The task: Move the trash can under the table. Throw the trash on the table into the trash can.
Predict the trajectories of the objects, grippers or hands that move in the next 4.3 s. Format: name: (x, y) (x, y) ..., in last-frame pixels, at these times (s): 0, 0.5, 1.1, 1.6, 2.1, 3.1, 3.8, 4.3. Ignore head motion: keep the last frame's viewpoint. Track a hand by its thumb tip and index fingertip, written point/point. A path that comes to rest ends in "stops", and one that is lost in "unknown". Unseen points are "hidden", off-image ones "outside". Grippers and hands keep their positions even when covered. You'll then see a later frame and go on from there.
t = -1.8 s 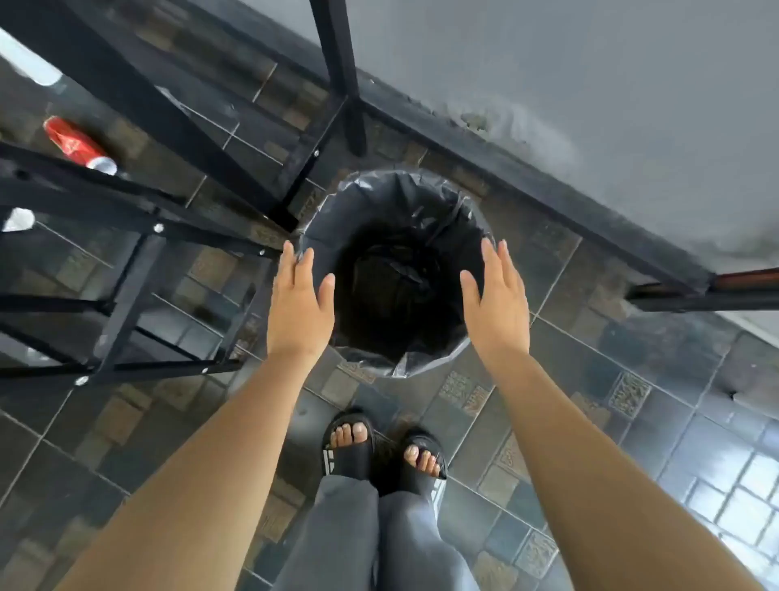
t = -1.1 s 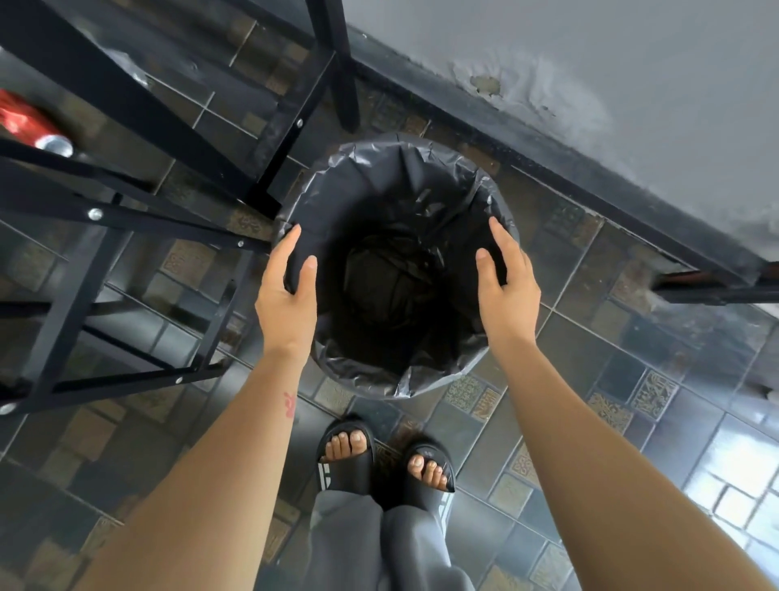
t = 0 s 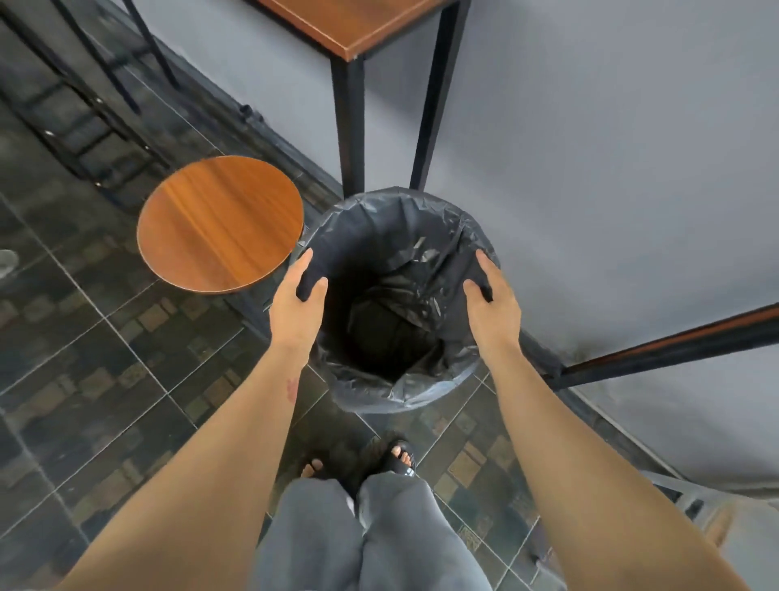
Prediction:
trash can with black liner: (397, 299) (223, 348) outside outside outside (48, 1) outside outside
left hand: (322, 278)/(311, 249) (114, 328)/(88, 287) outside outside outside outside outside outside
right hand: (471, 278)/(481, 247) (315, 305)/(321, 261) outside outside (10, 45)/(19, 7) outside outside outside

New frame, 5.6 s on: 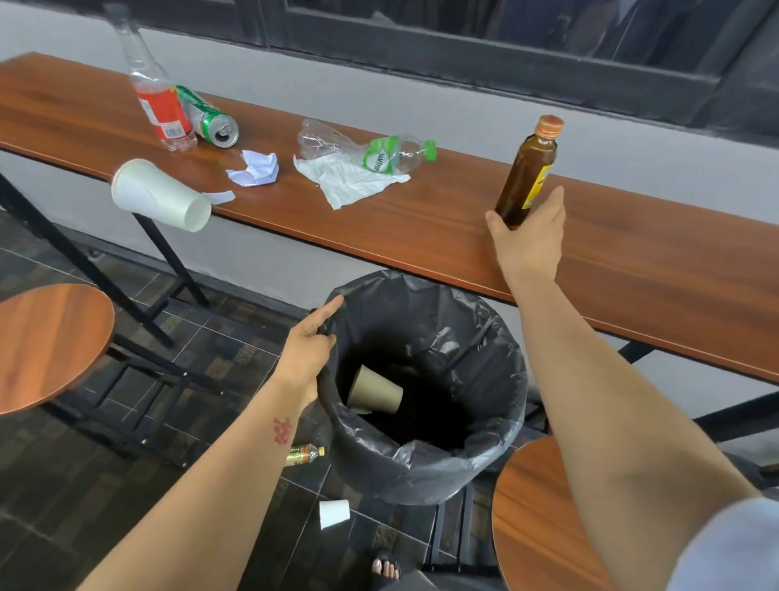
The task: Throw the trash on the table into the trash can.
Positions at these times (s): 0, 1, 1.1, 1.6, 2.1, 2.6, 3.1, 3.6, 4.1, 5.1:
trash can with black liner: (422, 380) (360, 375) (345, 378) (274, 368) (245, 342) (250, 334) (278, 338) (288, 339) (302, 330) (304, 335)
brown bottle with yellow label: (528, 174) (357, 312) (350, 334) (321, 352) stops
crumpled white paper: (253, 168) (253, 168) (253, 168) (253, 168) (253, 168) (257, 190) (285, 310) (307, 381) stops
crushed green-label bottle with tissue: (360, 158) (360, 158) (360, 158) (360, 158) (360, 158) (360, 158) (360, 158) (360, 158) (354, 158) (350, 173)
left hand: (327, 341)/(341, 298) (259, 343)/(267, 303) (244, 341)/(252, 299) (194, 320)/(206, 284) (164, 306)/(177, 269) (174, 292)/(188, 257) (198, 291)/(208, 256) (212, 289)/(225, 253) (223, 282)/(235, 250) (221, 287)/(233, 252)
right hand: (492, 210)/(563, 187) (345, 353)/(364, 319) (345, 369)/(357, 336) (284, 352)/(299, 317) (223, 200)/(222, 152) (241, 195)/(245, 184) (260, 317)/(261, 303) (291, 220)/(318, 202) (317, 192)/(351, 142) (369, 196)/(350, 154)

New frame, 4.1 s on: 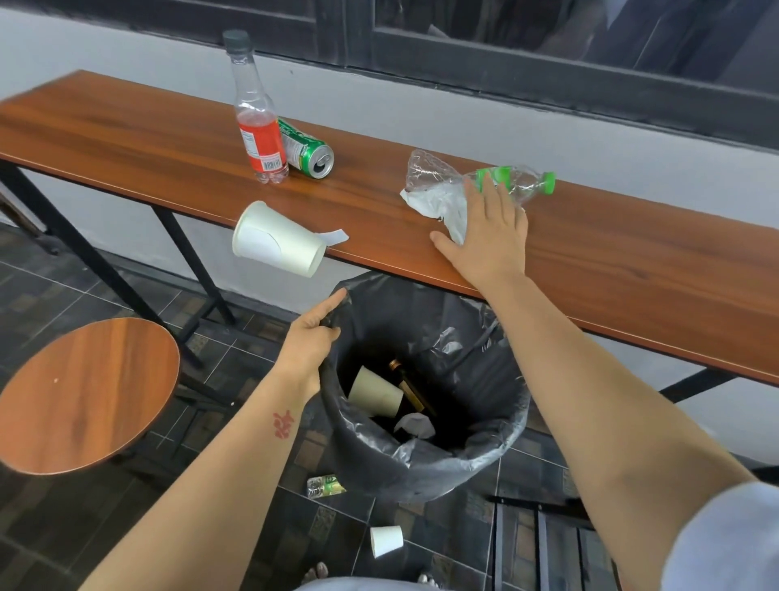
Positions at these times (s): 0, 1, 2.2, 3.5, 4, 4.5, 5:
trash can with black liner: (424, 380) (427, 386) (449, 428) (296, 392) (320, 390) (363, 391) (329, 367)
crushed green-label bottle with tissue: (469, 191) (473, 208) (430, 400) (344, 363) stops
white paper cup with tape: (279, 240) (279, 240) (279, 240) (297, 230) (302, 297) (347, 371) (265, 377)
left hand: (334, 329)/(345, 292) (334, 335)/(344, 296) (348, 383)/(354, 334) (197, 356)/(203, 310) (222, 352)/(222, 306) (256, 368)/(248, 327) (231, 331)/(224, 290)
right hand: (436, 230)/(473, 176) (499, 235)/(478, 190) (463, 454)/(418, 411) (280, 263)/(299, 208) (280, 339)/(290, 276) (345, 410)/(344, 350) (299, 345)/(313, 290)

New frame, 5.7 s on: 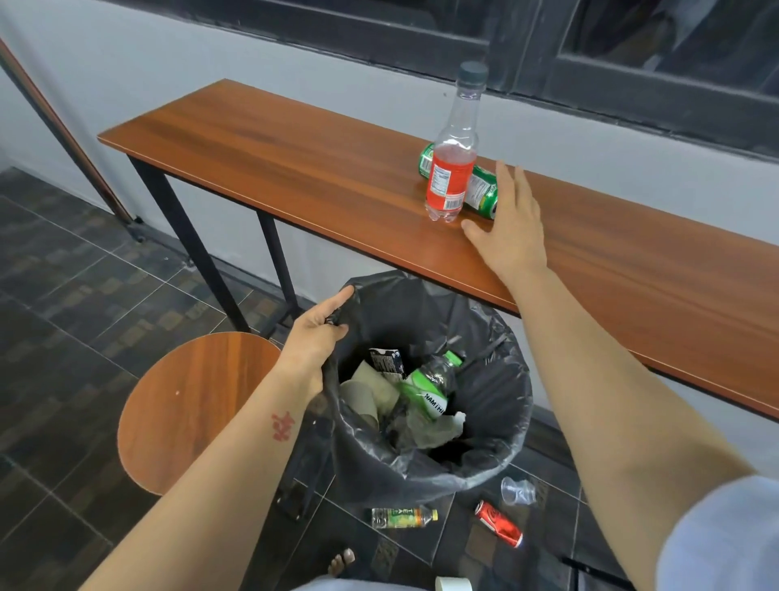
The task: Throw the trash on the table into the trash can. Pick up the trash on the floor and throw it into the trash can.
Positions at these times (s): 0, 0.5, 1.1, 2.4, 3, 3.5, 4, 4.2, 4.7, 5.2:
trash can with black liner: (426, 384) (430, 385) (451, 398) (415, 376) (406, 371) (421, 395) (450, 523) (431, 571) outside outside
green soda can: (477, 188) (488, 190) (523, 308) outside stops
clear bottle with red label: (454, 154) (454, 154) (454, 154) (455, 152) (455, 182) (423, 340) (408, 469) outside stops
left hand: (343, 330)/(353, 288) (345, 332)/(356, 288) (386, 369)/(386, 324) (325, 332)/(332, 287) (311, 325)/(318, 280) (323, 395)/(323, 346) outside outside outside outside
right hand: (465, 218)/(503, 161) (487, 220)/(508, 176) (541, 364)/(574, 314) (420, 201)/(477, 154) (405, 223)/(452, 190) (420, 428)/(447, 384) outside outside outside outside

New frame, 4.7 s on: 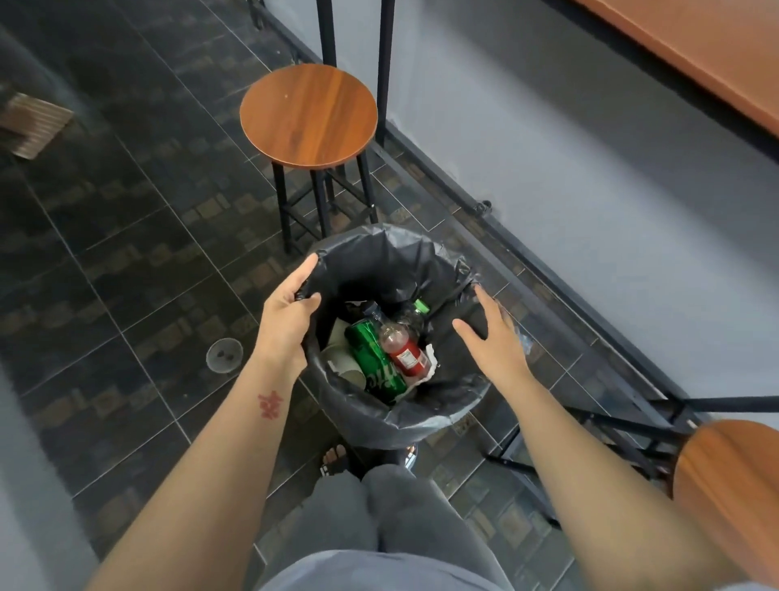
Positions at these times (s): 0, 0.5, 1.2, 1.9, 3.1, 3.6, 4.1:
trash can with black liner: (396, 331) (361, 380) (328, 344) (316, 316) stops
white paper cup: (432, 379) (432, 379) (432, 379) (432, 379) (432, 379) (432, 370) (439, 358)
left hand: (317, 301)/(317, 259) (289, 357)/(281, 323) (284, 344)/(270, 324) (285, 325)/(270, 313) (417, 355)/(411, 337) (417, 335)/(420, 314) (409, 334)/(413, 318)
right hand: (456, 318)/(477, 284) (411, 342)/(422, 316) (364, 317)/(367, 300) (350, 306)/(352, 291) (428, 358)/(437, 340) (432, 379)/(438, 357) (436, 366)/(447, 348)

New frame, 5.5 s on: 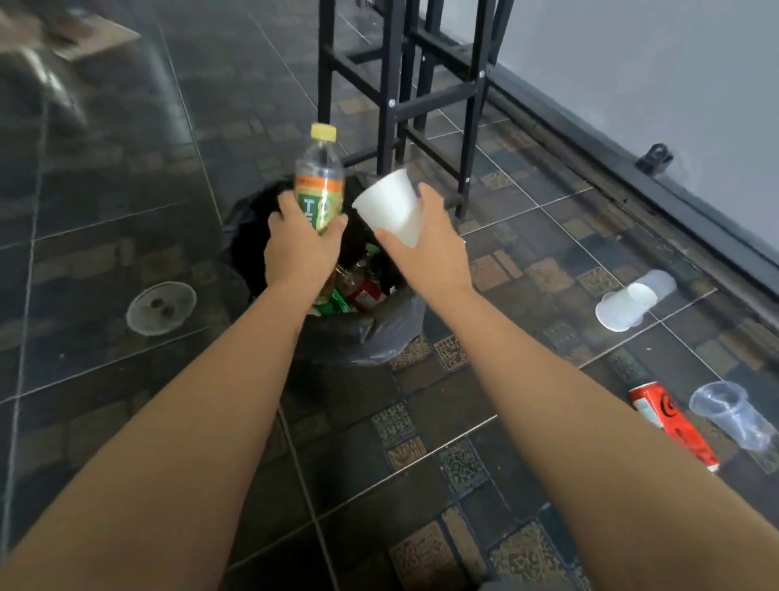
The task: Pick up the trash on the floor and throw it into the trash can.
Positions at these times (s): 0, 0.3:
tea bottle with yellow cap: (319, 185) (322, 226)
white paper cup: (391, 208) (370, 245)
left hand: (343, 213)/(299, 199) (339, 255)/(289, 223)
right hand: (380, 227)/(423, 182) (379, 260)/(400, 214)

